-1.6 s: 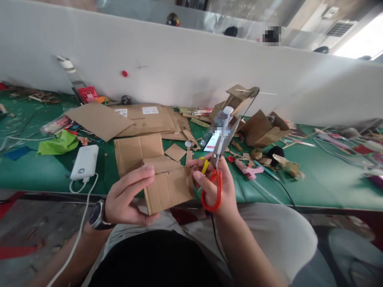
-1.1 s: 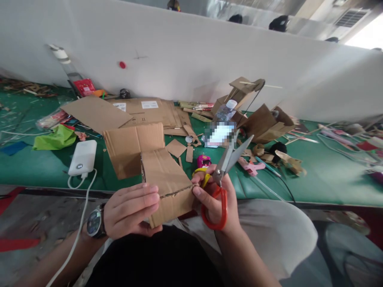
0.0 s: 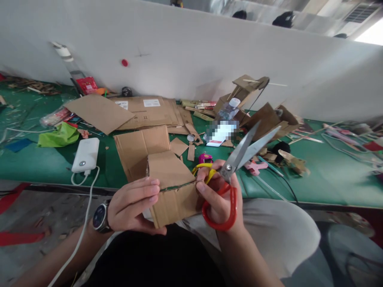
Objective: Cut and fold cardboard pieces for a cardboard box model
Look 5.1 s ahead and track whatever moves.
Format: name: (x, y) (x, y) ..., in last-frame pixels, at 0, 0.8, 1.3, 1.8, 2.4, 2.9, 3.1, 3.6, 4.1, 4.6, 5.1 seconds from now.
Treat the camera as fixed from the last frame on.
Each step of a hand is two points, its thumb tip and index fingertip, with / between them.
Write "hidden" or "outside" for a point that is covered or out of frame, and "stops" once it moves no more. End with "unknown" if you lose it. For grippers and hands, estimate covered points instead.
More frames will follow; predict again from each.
scissors with red and yellow handles: (227, 171) (225, 166) (223, 164) (224, 166) (223, 165) (220, 162) stops
left hand: (165, 225)/(159, 202) (165, 231)/(155, 193) (167, 231)/(156, 188) unknown
right hand: (198, 182)/(212, 170) (198, 175)/(210, 165) (197, 174)/(209, 164) (197, 174)/(210, 164) (197, 174)/(210, 163) (186, 177)/(207, 161) stops

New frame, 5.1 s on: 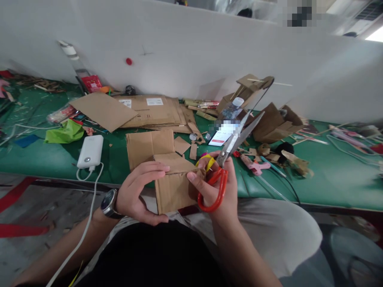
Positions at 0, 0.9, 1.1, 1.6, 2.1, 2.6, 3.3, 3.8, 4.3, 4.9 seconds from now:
folded cardboard box: (165, 171) (164, 170) (164, 170) (164, 170) (166, 180) (165, 180) (163, 176) (166, 181) (142, 151) (121, 166)
scissors with red and yellow handles: (221, 159) (220, 159) (218, 159) (221, 161) (225, 194) (220, 193) (216, 212) (257, 211) (190, 178) (170, 155)
left hand: (170, 224)/(166, 173) (171, 221)/(165, 173) (170, 220)/(165, 173) (169, 222)/(162, 178) (167, 231)/(159, 214) (164, 233)/(154, 219) (171, 223)/(158, 207) (166, 229)/(162, 214) (125, 169)/(121, 127) (59, 132)/(109, 130)
right hand: (188, 172)/(209, 158) (188, 172)/(210, 157) (188, 171)/(207, 157) (195, 173)/(210, 158) (205, 204)/(213, 190) (203, 201)/(210, 188) (207, 223)/(204, 210) (251, 224)/(241, 207) (188, 192)/(190, 174) (175, 164)/(171, 152)

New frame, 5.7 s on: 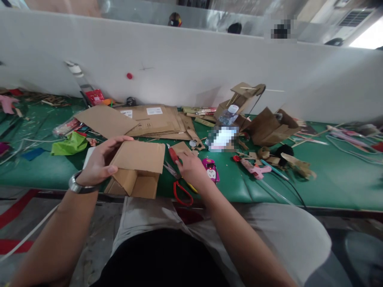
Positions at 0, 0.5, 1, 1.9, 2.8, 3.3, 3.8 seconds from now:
folded cardboard box: (136, 167) (135, 168) (141, 168) (140, 170) (141, 166) (136, 159) (132, 160)
red-handled craft knife: (174, 155) (174, 153) (175, 167) (168, 165) (166, 161) (190, 146) (173, 165)
small cardboard piece: hidden hidden hidden hidden hidden (177, 141) (166, 159)
left hand: (116, 167)/(131, 139) (114, 177)/(129, 143) (123, 177)/(134, 143) (125, 184)/(137, 145) (132, 177)/(135, 143) (129, 159)/(119, 134) (114, 154)/(120, 136)
right hand: (177, 161)/(175, 158) (176, 157)/(177, 147) (175, 174)/(172, 162) (147, 187)/(151, 156) (152, 179)/(150, 152) (178, 150)/(184, 144) (168, 169)/(172, 159)

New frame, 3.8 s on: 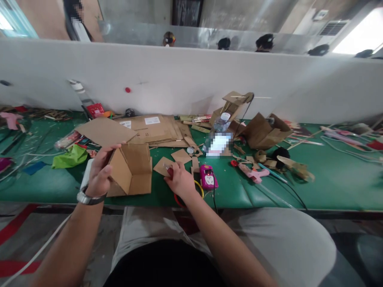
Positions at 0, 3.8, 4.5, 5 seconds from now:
folded cardboard box: (130, 169) (127, 161) stops
red-handled craft knife: (171, 172) (169, 161) hidden hidden
large plain cardboard sheet: (107, 132) (211, 132) (174, 122) (174, 151)
small cardboard piece: (164, 167) (162, 155) stops
left hand: (113, 164)/(118, 147) (137, 169)/(108, 153) (165, 179)/(165, 172) (146, 178)/(149, 176)
right hand: (166, 177)/(171, 167) (230, 168)/(260, 153) (211, 201)/(209, 196) unknown

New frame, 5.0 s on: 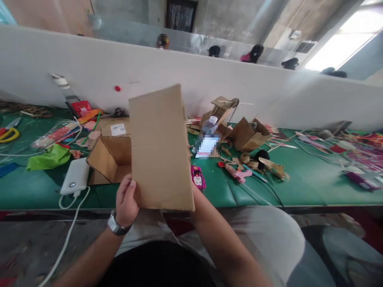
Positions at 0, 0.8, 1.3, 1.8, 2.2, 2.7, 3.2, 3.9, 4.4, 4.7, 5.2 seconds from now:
scissors with red and yellow handles: (172, 181) (172, 181) (172, 181) (172, 181) (172, 181) (172, 181) hidden hidden (177, 186) (181, 191) (184, 207)
red-handled craft knife: hidden (225, 181) (224, 180) (228, 183) (238, 188) stops
large plain cardboard sheet: (160, 151) (142, 170) (140, 163) (154, 157) (162, 163) (184, 144) (154, 218) (153, 180) (148, 169) stops
left hand: (133, 179)/(137, 177) (159, 197)/(168, 195) (160, 195)/(169, 190) (152, 190)/(144, 178) (142, 181)/(141, 184) (142, 187)/(143, 193) (119, 190)/(137, 197) (139, 182)/(140, 174) (134, 173)/(134, 166) (133, 171)/(133, 165) (136, 171)/(135, 164)

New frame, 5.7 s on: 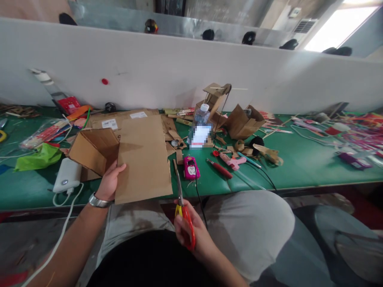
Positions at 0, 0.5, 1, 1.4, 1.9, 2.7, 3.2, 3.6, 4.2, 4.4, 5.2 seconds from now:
left hand: (128, 163)/(129, 158) (130, 168)/(130, 161) (130, 168)/(130, 159) (128, 169)/(128, 161) (129, 169)/(129, 163) (131, 170)/(131, 165) (133, 173)/(133, 167) (130, 174)/(130, 167) (129, 175)/(129, 169) (130, 176)/(130, 169) (130, 178)/(132, 172)
right hand: (177, 215)/(174, 204) (175, 216)/(174, 204) (175, 217)/(176, 199) (174, 215)/(173, 198) (177, 214)/(172, 199) (179, 212)/(172, 205) (182, 205)/(175, 200) (182, 208)/(175, 199) (180, 212)/(174, 198) stops

